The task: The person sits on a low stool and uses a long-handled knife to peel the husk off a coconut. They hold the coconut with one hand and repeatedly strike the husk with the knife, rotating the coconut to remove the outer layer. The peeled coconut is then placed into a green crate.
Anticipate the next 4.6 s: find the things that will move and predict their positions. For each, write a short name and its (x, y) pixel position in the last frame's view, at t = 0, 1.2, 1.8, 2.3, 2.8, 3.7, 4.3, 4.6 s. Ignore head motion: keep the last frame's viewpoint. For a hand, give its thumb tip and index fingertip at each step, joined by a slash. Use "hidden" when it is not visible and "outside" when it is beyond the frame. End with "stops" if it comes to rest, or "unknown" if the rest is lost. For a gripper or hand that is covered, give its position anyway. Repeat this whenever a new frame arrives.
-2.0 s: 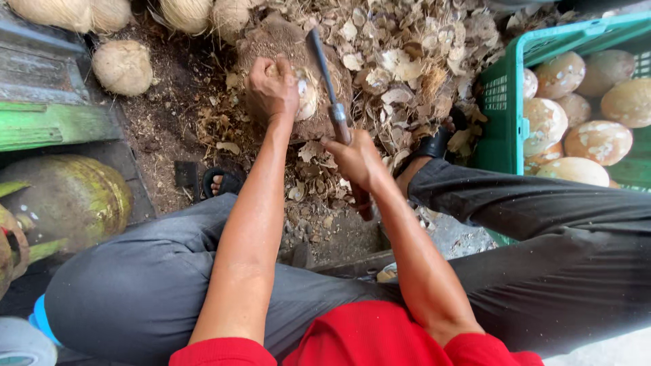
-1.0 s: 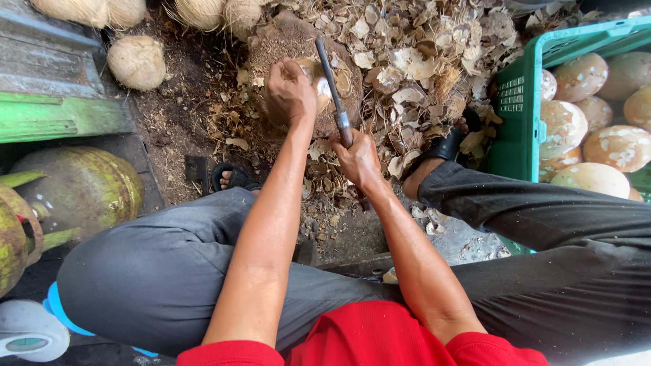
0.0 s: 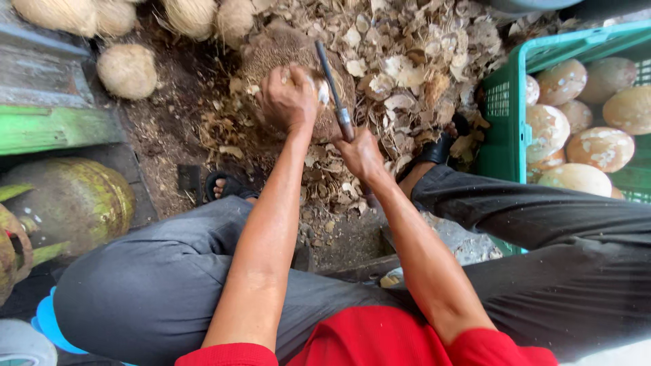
long-handled knife: (342, 114) (342, 113) (335, 131) (335, 129) (331, 129) (332, 135) (328, 132) (342, 121)
smooth peeled coconut with white patches: (303, 91) (295, 94) (291, 94) (290, 94) (292, 96) (292, 97) (288, 97) (282, 97)
left hand: (290, 64)/(284, 72) (301, 68)/(279, 68) (284, 58)/(279, 72) (281, 58)/(281, 74) (283, 59)/(280, 72) (283, 62)/(279, 73) (283, 64)/(274, 73) (279, 63)/(269, 71)
right hand: (334, 138)/(341, 152) (329, 138)/(339, 151) (331, 155)/(332, 163) (323, 150)/(334, 164) (319, 148)/(331, 163) (316, 153)/(326, 164) (317, 150)/(326, 161) (332, 144)/(340, 155)

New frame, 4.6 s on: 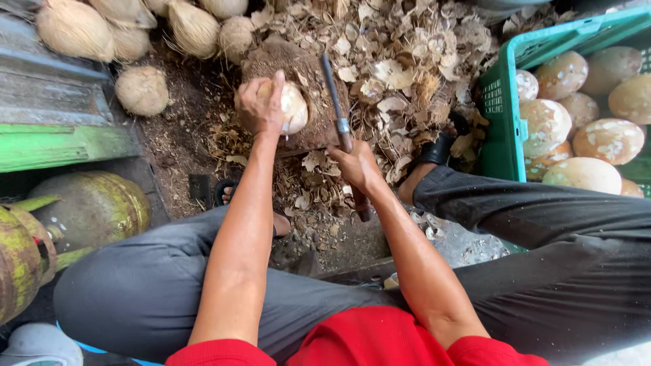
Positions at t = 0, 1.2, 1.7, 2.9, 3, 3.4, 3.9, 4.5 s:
long-handled knife: (342, 127) (360, 119) (335, 129) (327, 133) (324, 134) (341, 128) (331, 128) (341, 126)
left hand: (278, 75)/(270, 83) (265, 74)/(265, 85) (276, 70)/(284, 77) (272, 67)/(285, 89) (272, 68)/(285, 89) (280, 71)/(287, 75) (279, 67)/(285, 85) (281, 69)/(288, 80)
right hand: (333, 150)/(341, 160) (351, 139)/(356, 148) (328, 151)/(337, 159) (323, 154)/(332, 167) (320, 152)/(332, 166) (337, 150)/(343, 157) (321, 141)/(336, 159) (334, 150)/(341, 156)

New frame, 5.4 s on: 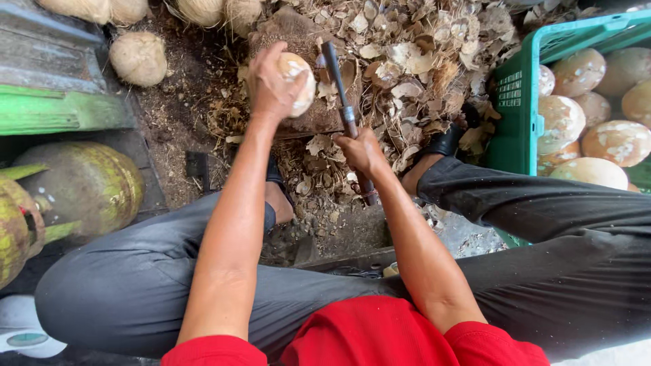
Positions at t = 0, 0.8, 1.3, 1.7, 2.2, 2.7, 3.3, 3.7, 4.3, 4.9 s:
long-handled knife: (347, 115) (336, 105) (319, 118) (323, 110) (331, 116) (344, 105) (320, 119) (334, 118) (340, 120) (344, 133)
smooth peeled coconut with white patches: (288, 84) (271, 91) (280, 89) (280, 90) (278, 91) (280, 96) (284, 91) (275, 89) (517, 75) hidden
left hand: (306, 71)/(283, 44) (270, 55)/(262, 68) (268, 52)/(266, 67) (268, 52)/(270, 65) (264, 55)/(265, 65) (289, 79)/(274, 74) (266, 55)/(266, 72) (273, 61)/(249, 62) (548, 65)/(502, 51) outside
right hand: (337, 139)/(346, 147) (328, 126)/(336, 141) (316, 132)/(329, 147) (318, 128)/(333, 146) (326, 140)/(333, 150) (334, 129)/(342, 140) (324, 133)/(330, 147) (327, 142)/(333, 148) (325, 138)/(336, 147) (326, 146)/(336, 159)

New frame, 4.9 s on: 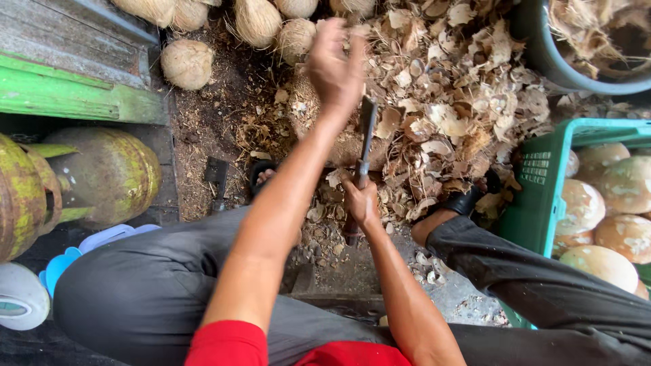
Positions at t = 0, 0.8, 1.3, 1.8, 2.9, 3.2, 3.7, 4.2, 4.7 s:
long-handled knife: (363, 168) (365, 226) (350, 179) (455, 125) (374, 155) (412, 120) (374, 154) (383, 142) (388, 141)
pale fibrous coconut: (295, 5) (293, 25) (292, 36) (318, 104) (332, 109) (334, 111) stops
right hand: (343, 177)/(350, 191) (339, 229)/(345, 236) (340, 191)/(340, 192) (424, 139)/(425, 141) (364, 162)/(368, 177) (379, 145)/(381, 159) (355, 164)/(361, 175) (367, 160)/(372, 161) (370, 153)/(370, 160)

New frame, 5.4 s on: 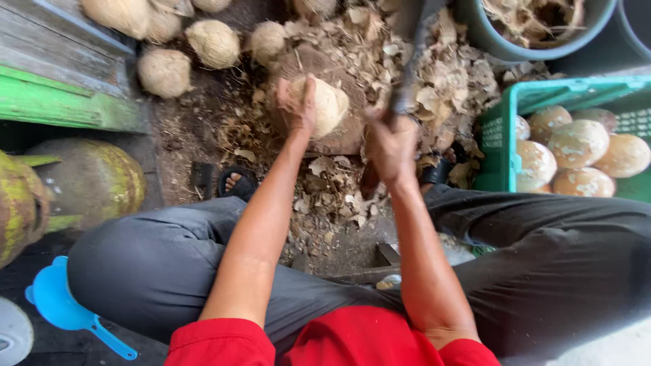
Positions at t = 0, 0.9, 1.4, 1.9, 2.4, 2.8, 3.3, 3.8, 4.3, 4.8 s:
long-handled knife: (401, 97) (409, 106) (408, 110) (337, 153) (387, 115) (396, 114) (383, 129) (346, 144) (374, 122) (362, 121)
pale fibrous coconut: (316, 106) (315, 105) (318, 107) (303, 111) (319, 106) (319, 107) (319, 104) (307, 106) (312, 111) (300, 112)
torn tuft of coconut husk: hidden hidden hidden hidden hidden hidden hidden hidden (344, 122) (330, 119)
left hand: (314, 76)/(296, 86) (308, 75)/(301, 78) (316, 79)/(307, 75) (301, 84)/(284, 82) (311, 77)/(298, 79) (314, 78)/(297, 78) (312, 72)/(301, 80) (304, 73)/(298, 79) (310, 89)/(300, 78) (299, 85)/(279, 65)
right hand: (367, 124)/(371, 139) (371, 123)/(375, 143) (359, 129)/(364, 146) (330, 163)/(328, 171) (356, 130)/(361, 148) (361, 132)/(367, 145) (348, 134)/(355, 149) (335, 155)/(341, 162) (361, 133)/(381, 126) (319, 119)/(324, 132)

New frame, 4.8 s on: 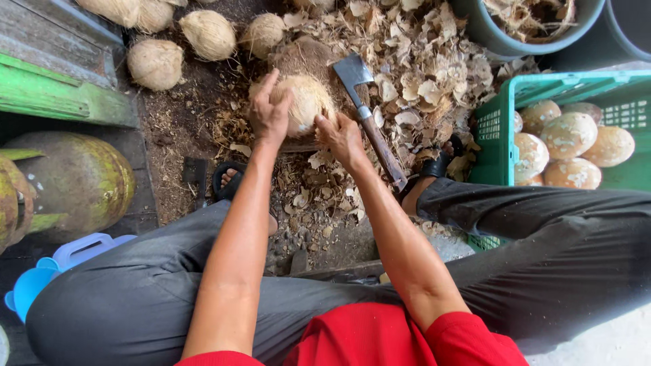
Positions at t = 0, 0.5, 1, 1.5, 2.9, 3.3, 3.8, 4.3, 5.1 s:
long-handled knife: (364, 114) (364, 114) (364, 114) (364, 114) (364, 114) (364, 111) (396, 89) (388, 112) (378, 115)
torn tuft of coconut husk: (328, 112) (321, 121) (311, 135) (316, 145) (530, 9) hidden hidden hidden hidden
left hand: (297, 77)/(275, 56) (306, 70)/(265, 73) (309, 82)/(285, 76) (328, 85)/(287, 66) (307, 85)/(280, 71) (304, 79)/(280, 70) (296, 65)/(296, 76) (288, 65)/(293, 79) (294, 61)/(292, 74)
right hand: (317, 112)/(321, 125) (309, 129)/(321, 135) (308, 140)/(310, 153) (316, 149)/(319, 161) (499, 21)/(502, 24) (355, 141)/(374, 120) (374, 125)/(379, 122) (354, 135)/(356, 144) (346, 138)/(352, 150)

